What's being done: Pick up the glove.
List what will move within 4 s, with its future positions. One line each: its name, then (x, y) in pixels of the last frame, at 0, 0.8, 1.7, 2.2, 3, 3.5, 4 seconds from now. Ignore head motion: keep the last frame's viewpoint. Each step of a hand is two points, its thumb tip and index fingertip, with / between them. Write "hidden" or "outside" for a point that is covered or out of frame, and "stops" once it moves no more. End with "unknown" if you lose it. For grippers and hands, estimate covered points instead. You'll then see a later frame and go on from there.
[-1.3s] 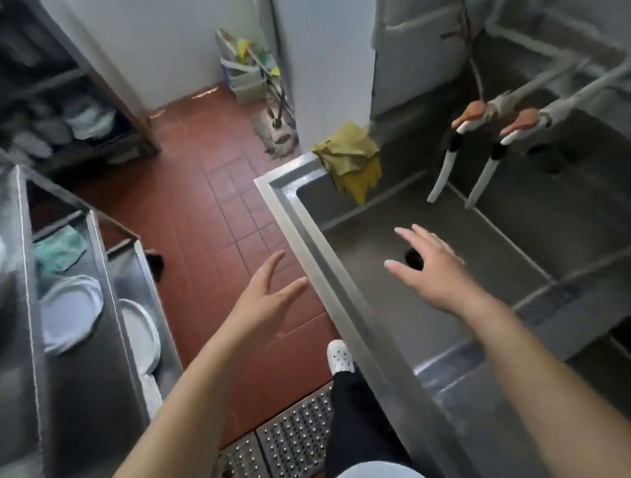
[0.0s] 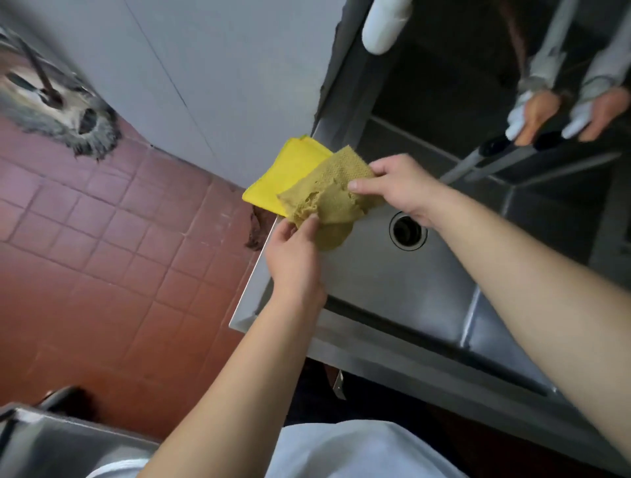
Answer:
yellow rubber gloves bundled with an olive cloth: (315, 189) outside outside outside outside outside outside
left hand: (317, 217)/(316, 208) outside outside outside outside outside outside
right hand: (347, 187)/(354, 192) outside outside outside outside outside outside

